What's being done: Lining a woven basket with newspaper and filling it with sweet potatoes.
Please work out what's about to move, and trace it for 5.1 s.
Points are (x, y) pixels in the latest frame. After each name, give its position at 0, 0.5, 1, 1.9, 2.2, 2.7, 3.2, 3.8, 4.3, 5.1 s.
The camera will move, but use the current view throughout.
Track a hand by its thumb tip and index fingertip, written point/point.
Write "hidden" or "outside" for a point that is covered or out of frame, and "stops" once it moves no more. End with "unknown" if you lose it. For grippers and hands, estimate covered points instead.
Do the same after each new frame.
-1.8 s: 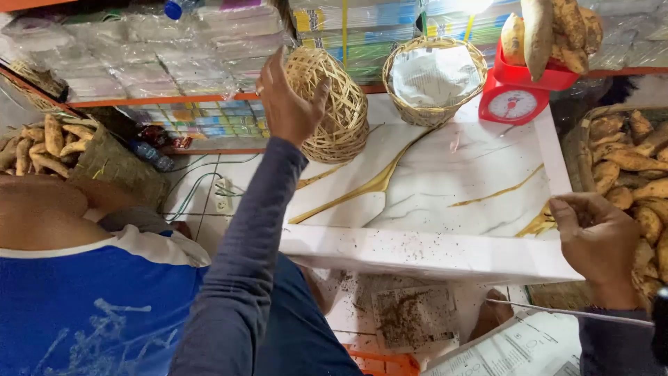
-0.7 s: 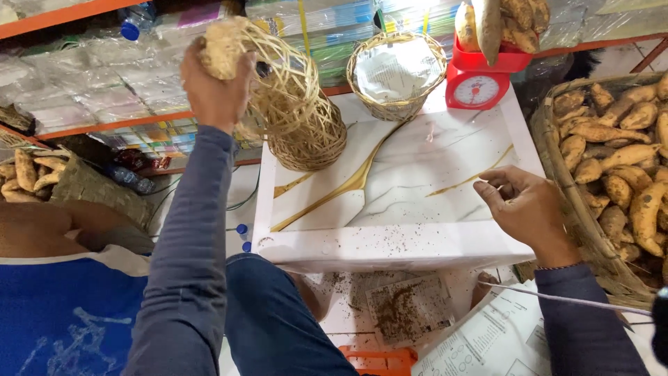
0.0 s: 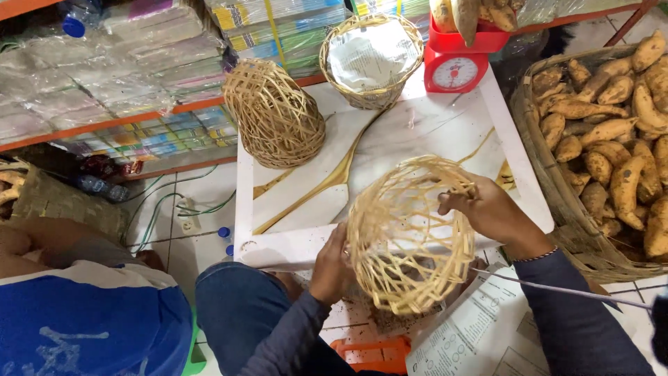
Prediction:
open-weave bamboo basket: (411, 235) (402, 179) (398, 180) stops
printed paper sheet: (485, 332) (485, 332) (485, 332) (485, 332) (485, 332) (485, 332) outside outside outside outside
left hand: (356, 239)/(348, 217) (362, 190)/(352, 195) (352, 189)/(341, 175) (326, 192)/(308, 179) (389, 301)/(388, 301) outside/(519, 374) (518, 346)/(528, 294) (505, 313)/(509, 288) (500, 304)/(504, 289) (461, 360)/(452, 317)
right hand: (442, 196)/(439, 201) (448, 175)/(446, 182) (439, 161)/(442, 166) (522, 133)/(504, 153) outside outside/(631, 359) (572, 357)/(594, 316) (577, 345)/(582, 307) (570, 331)/(577, 318) outside

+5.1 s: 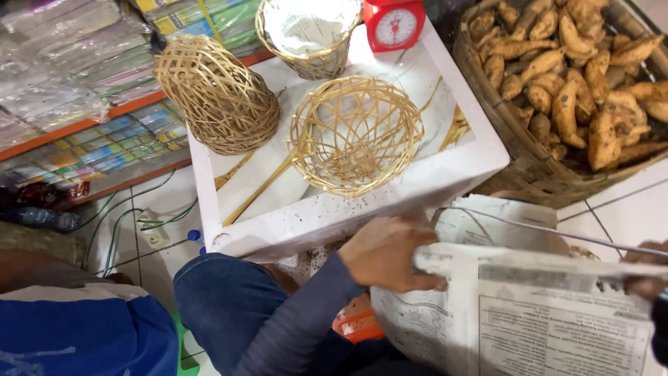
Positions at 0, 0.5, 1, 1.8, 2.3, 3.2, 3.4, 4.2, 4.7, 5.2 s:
open-weave bamboo basket: (355, 136) (355, 136) (355, 136) (377, 118) (391, 107) hidden hidden hidden hidden hidden
printed paper sheet: (543, 313) (438, 339) (258, 277) (349, 144) (302, 106) (366, 128) (368, 130) (354, 126) (351, 127) (362, 128)
left hand: (445, 286)/(431, 252) (334, 333)/(330, 291) (249, 239)/(242, 250) (233, 95)/(239, 91) (218, 113)/(218, 108) (274, 114)/(272, 114) (277, 113)/(268, 113) (299, 131)/(288, 131) (302, 135)/(289, 142) (305, 126)/(303, 131)
right hand: (618, 281)/(630, 287) (579, 326)/(550, 321) unknown

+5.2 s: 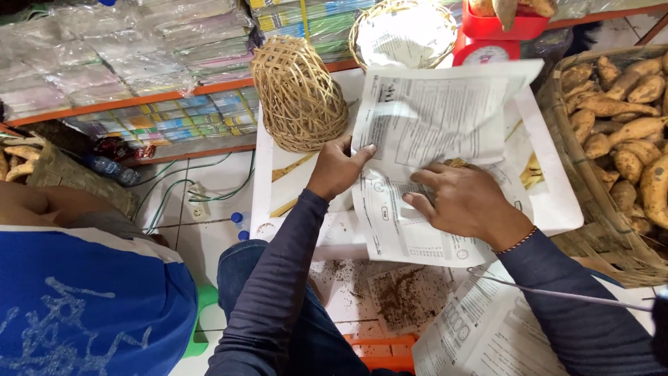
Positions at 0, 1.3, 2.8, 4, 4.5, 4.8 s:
printed paper sheet: (438, 162) (433, 175) (426, 209) (429, 209) stops
left hand: (378, 146)/(372, 150) (378, 166)/(373, 160) (377, 171)/(372, 165) (376, 174)/(374, 168) stops
right hand: (411, 196)/(410, 181) (411, 201)/(424, 200) (421, 216)/(421, 206) (394, 192)/(410, 194) (422, 206)/(432, 201) (433, 209)/(448, 207)

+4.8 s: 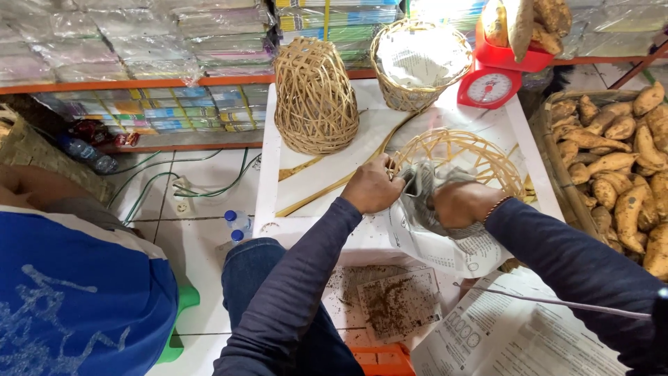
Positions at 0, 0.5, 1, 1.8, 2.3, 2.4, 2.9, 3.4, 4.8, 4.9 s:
open-weave bamboo basket: (456, 174) (457, 173) (458, 178) (454, 180) (455, 182) (455, 181) (439, 179) (454, 186) (451, 174) (440, 171)
printed paper sheet: (440, 217) (444, 219) (446, 225) (442, 230) (443, 233) (445, 232) (441, 222) (445, 229) (443, 213) (440, 208)
left hand: (399, 179)/(395, 176) (399, 180)/(396, 178) (398, 183)/(399, 172) (399, 194)/(393, 139) (398, 195)/(396, 148) (397, 194)/(395, 149) (388, 187)/(380, 147) (393, 199)/(390, 150) (401, 195)/(393, 157) (393, 190)/(387, 154)
right hand: (442, 217)/(456, 217) (431, 217)/(447, 218) (427, 219)/(439, 225) (411, 213)/(414, 215) (417, 211)/(418, 213) (412, 206)/(410, 209) (451, 173)/(441, 173) (442, 208)/(437, 204) (439, 177)/(442, 143) (459, 153)/(465, 137)

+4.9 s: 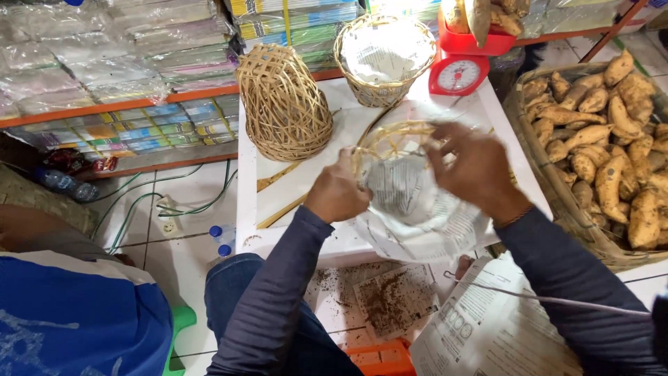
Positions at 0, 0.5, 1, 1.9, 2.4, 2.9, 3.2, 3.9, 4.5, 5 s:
open-weave bamboo basket: (412, 167) (398, 187) (408, 155) (411, 141) stops
printed paper sheet: (415, 205) (390, 211) (414, 188) (423, 165) stops
printed paper sheet: (499, 322) (499, 322) (499, 322) (499, 322) (518, 346) (517, 355) (513, 355) (507, 353) (507, 350) (507, 347)
left hand: (365, 192)/(356, 156) (349, 169)/(326, 144) (352, 166)/(348, 158) (362, 171)/(331, 163) (474, 339)/(452, 343) (447, 328)/(446, 333) (447, 332)/(447, 349) outside/(443, 364) (444, 351)/(446, 350) (446, 341)/(441, 342)
right hand: (425, 148)/(430, 132) (507, 273)/(532, 257) (542, 289)/(559, 269) (548, 309)/(558, 304) (530, 304)/(540, 294) (541, 288)/(549, 292) (541, 290)/(549, 293) (537, 289)/(548, 292) stops

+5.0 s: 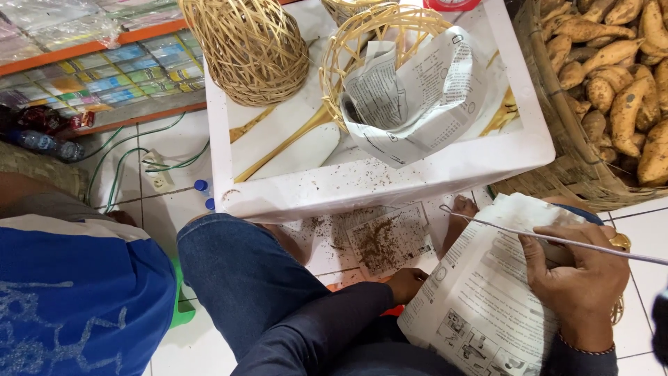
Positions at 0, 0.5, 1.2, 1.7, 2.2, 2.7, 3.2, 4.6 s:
printed paper sheet: (491, 287) (487, 287) (500, 290) (508, 288) (516, 286) (518, 286) (516, 290) (503, 293)
left hand: (434, 281)/(430, 280) (428, 270)/(426, 278) (418, 268)/(406, 257) (398, 259)/(410, 277) (409, 269)/(418, 270) (409, 268)/(419, 274) (412, 265)/(411, 264) (421, 309)/(417, 303)
right hand: (523, 229)/(536, 233) (523, 229)/(536, 234) (588, 290)/(591, 313) (407, 297)/(412, 272) (414, 291)/(417, 269) (416, 290)/(418, 267) (396, 322)/(405, 271) (425, 312)/(418, 289)

